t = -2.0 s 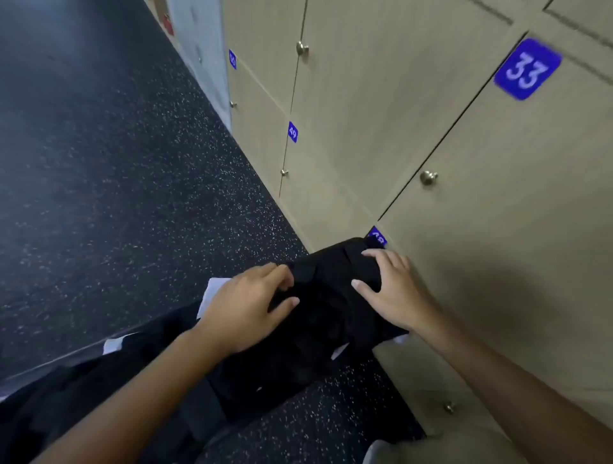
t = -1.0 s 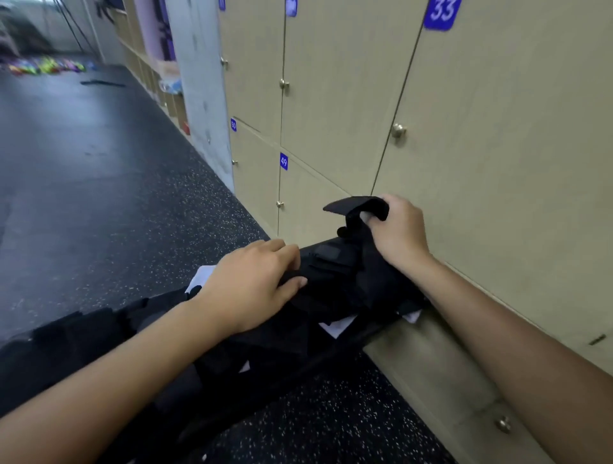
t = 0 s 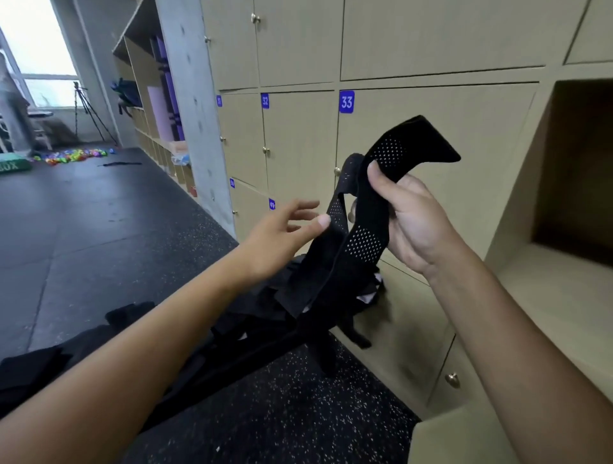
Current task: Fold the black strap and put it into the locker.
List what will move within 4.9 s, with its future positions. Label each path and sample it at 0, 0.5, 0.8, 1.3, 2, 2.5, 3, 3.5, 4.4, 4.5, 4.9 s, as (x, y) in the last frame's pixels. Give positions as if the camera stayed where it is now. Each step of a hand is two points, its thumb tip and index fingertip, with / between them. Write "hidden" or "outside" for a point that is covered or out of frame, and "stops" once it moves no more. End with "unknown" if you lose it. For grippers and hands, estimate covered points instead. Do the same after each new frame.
black perforated strap: (374, 201) (412, 246) (431, 256) (459, 260) (471, 287) (458, 284) (439, 306) (453, 308) (521, 321) (515, 318) (509, 301)
black perforated strap: (330, 225) (341, 261) (361, 267) (397, 270) (434, 299) (418, 323) hidden hidden (431, 339) (432, 339) (437, 342)
black perforated strap: (306, 277) (310, 314) (333, 307) (371, 306) (413, 314) (397, 331) (394, 324) (409, 321) (432, 322) (438, 324) (440, 321)
left hand: (326, 217)/(324, 207) (338, 246)/(332, 261) (359, 248)/(354, 256) (390, 249)/(388, 246) (446, 267)/(449, 287) (451, 292)/(447, 301) (449, 288)/(444, 294) (450, 292)/(450, 296) (456, 316)/(457, 314) (460, 319)/(462, 317) (461, 314)/(463, 314)
right hand: (369, 166)/(344, 173) (403, 217)/(393, 223) (435, 229)/(427, 233) (460, 227)/(450, 231) (477, 270)/(477, 249) (479, 256)/(501, 235) (500, 264)/(514, 257) (471, 292)/(466, 294) (529, 298)/(534, 299) (511, 304)/(523, 310) (510, 299)/(513, 288)

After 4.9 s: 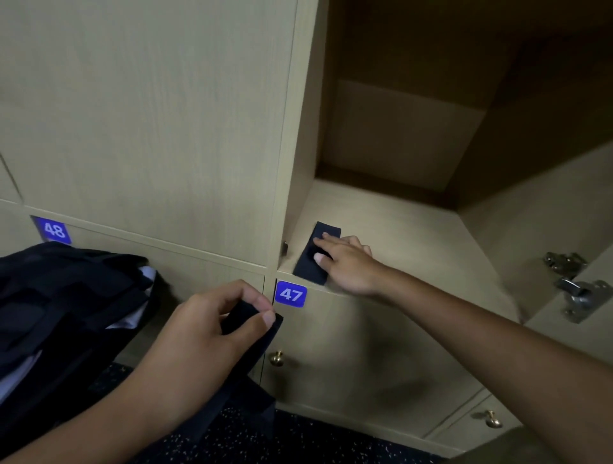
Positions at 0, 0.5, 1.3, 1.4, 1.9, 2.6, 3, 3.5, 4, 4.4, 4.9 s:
black perforated strap: (316, 254) (303, 240) (290, 247) stops
black perforated strap: (247, 383) (196, 417) (137, 373) (126, 380) (139, 404) (130, 421) (164, 361) (151, 441) (147, 418) (181, 390) (281, 288)
black perforated strap: (244, 340) (205, 352) (174, 331) (163, 336) (122, 354) (155, 414) (128, 429) (167, 408) (156, 408) (176, 400) (207, 364)
left hand: (273, 314)/(275, 312) (239, 307)/(247, 306) (171, 282)/(172, 257) (164, 282)/(164, 258) (133, 304)/(137, 284) (205, 383)/(213, 368) (193, 333)/(190, 357) (209, 327)/(212, 351) (224, 331)/(204, 361) (228, 322)/(219, 348) (237, 325)/(237, 327)
right hand: (316, 251)/(314, 235) (305, 237)/(302, 221) (196, 358)/(186, 329) (199, 348)/(190, 330) (246, 286)/(251, 297) (243, 243)/(233, 247) (260, 246)/(235, 285) (230, 308)/(224, 315) (246, 285)/(242, 300) (247, 320)/(242, 311) (337, 222)/(335, 218)

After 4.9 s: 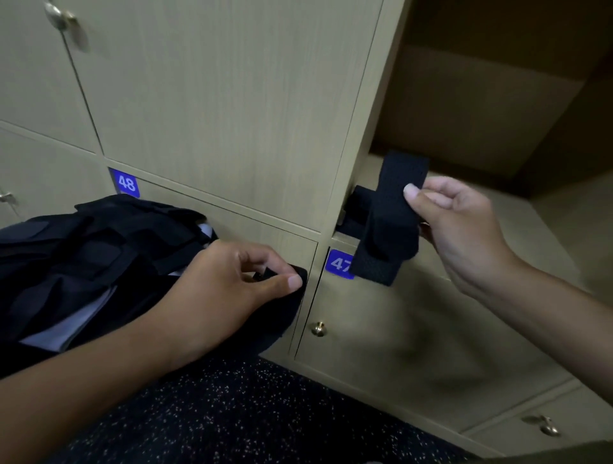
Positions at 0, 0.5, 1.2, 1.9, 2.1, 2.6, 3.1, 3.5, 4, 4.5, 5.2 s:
black perforated strap: (393, 218) (368, 207) (355, 208) (337, 206) (337, 206) (337, 206) (337, 206) (337, 206) (337, 206) (337, 206) hidden
black perforated strap: (273, 311) (283, 305) (274, 301) (264, 300) (266, 281) (282, 265) (261, 282) (261, 292) (273, 273) (393, 182) (361, 205)
left hand: (305, 277)/(302, 281) (304, 287)/(310, 276) (297, 283)/(301, 270) (281, 282)/(294, 245) (281, 274)/(288, 212) (287, 268)/(274, 227) (244, 248)/(271, 253) (251, 233)/(269, 246) (265, 240)/(274, 233) (284, 255)/(288, 256) (278, 291)/(277, 276)
right hand: (408, 189)/(404, 186) (379, 198)/(384, 189) (358, 208)/(374, 199) (370, 183)/(375, 197) (348, 199)/(347, 242) (314, 204)/(301, 197) (306, 244)/(299, 230) (290, 283)/(277, 272) (282, 277)/(276, 272) (406, 165)/(404, 174) (369, 186)/(379, 192)

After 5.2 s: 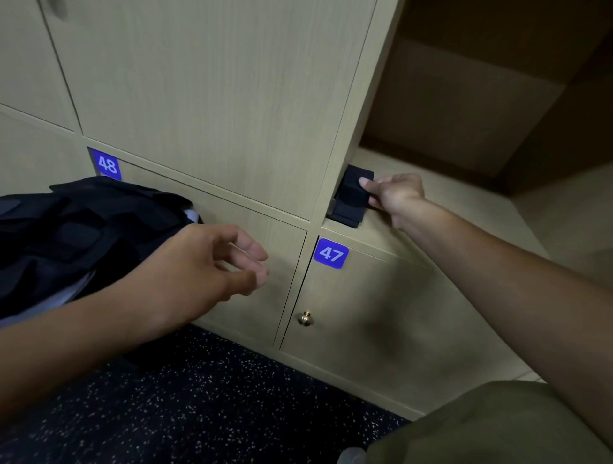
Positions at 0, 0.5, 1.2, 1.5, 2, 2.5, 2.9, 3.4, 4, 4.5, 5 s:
folded black wrist wrap: hidden hidden hidden hidden (160, 193) (199, 164) (245, 186) (304, 212) (363, 207) (418, 220) (411, 214)
left hand: (267, 277)/(266, 262) (264, 277)/(263, 262) (176, 227)/(171, 214) (166, 222)/(159, 194) (168, 219)/(156, 178) (167, 149)/(172, 126) (210, 179)/(187, 132) (257, 158)/(284, 200) (336, 239)/(339, 206) (323, 252)/(324, 241) (315, 251)/(311, 246)
right hand: (359, 178)/(369, 184) (355, 188)/(365, 191) (299, 217)/(296, 218) (254, 242)/(251, 236) (268, 242)/(265, 237) (251, 196)/(255, 174) (263, 176)/(252, 176) (335, 227)/(329, 201) (390, 191)/(382, 183) (428, 208)/(447, 205) (402, 224)/(406, 228)

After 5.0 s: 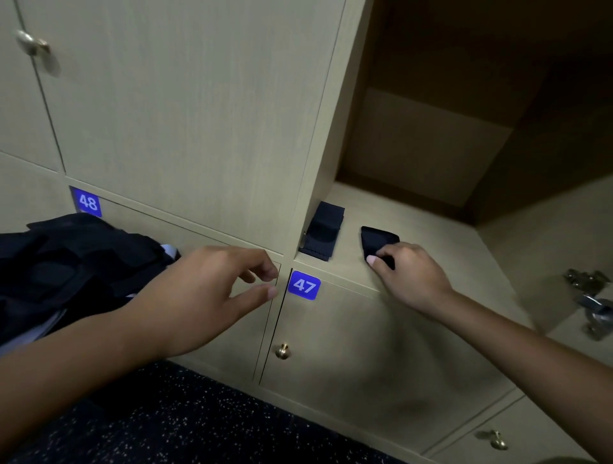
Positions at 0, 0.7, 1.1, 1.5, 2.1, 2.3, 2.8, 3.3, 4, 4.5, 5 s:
folded black wrist wrap: (379, 245) (362, 208) (346, 200) (341, 199) stops
folded black wrist wrap: hidden hidden hidden hidden hidden hidden (70, 236) (87, 243) (207, 247) (243, 243) (372, 191)
left hand: (278, 285)/(277, 280) (265, 287)/(265, 280) (256, 286)/(253, 278) (248, 282)/(247, 273) (211, 263)/(210, 255) (169, 251)/(167, 245) (92, 277)/(79, 232) (113, 262)/(85, 238) (176, 219)/(158, 221) (210, 230)/(200, 221) (251, 257)/(240, 259)
right hand: (370, 254)/(376, 258) (368, 194)/(359, 214) (362, 178)/(340, 207) (355, 179)/(335, 203) (348, 195)/(338, 201) (318, 215)/(309, 226) (230, 277)/(223, 278) (214, 286)/(207, 289) (219, 264)/(218, 247) (273, 242)/(269, 253) (385, 203)/(377, 209)

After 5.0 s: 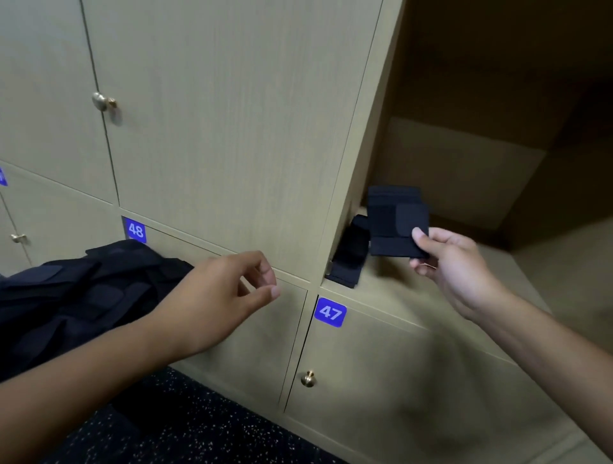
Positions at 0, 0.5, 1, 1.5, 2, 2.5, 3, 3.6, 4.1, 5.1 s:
folded black wrist wrap: (397, 222) (399, 220) (377, 223) (370, 225) stops
folded black wrist wrap: hidden hidden hidden hidden hidden hidden hidden (42, 283) (87, 250) (353, 273)
left hand: (281, 287)/(270, 289) (281, 292)/(275, 292) (287, 299)/(284, 295) (282, 300)/(280, 296) (266, 293)/(262, 289) (191, 265)/(185, 261) (93, 315)/(89, 282) (68, 287)/(63, 278) (64, 213)/(73, 221) (303, 290)/(301, 283)
right hand: (411, 232)/(403, 239) (412, 225)/(409, 227) (388, 222)/(387, 224) (379, 226)/(384, 234) (383, 208)/(385, 211) (323, 221)/(325, 241) (247, 309)/(248, 298) (231, 325)/(229, 310) (199, 299)/(193, 297) (368, 260)/(368, 239)

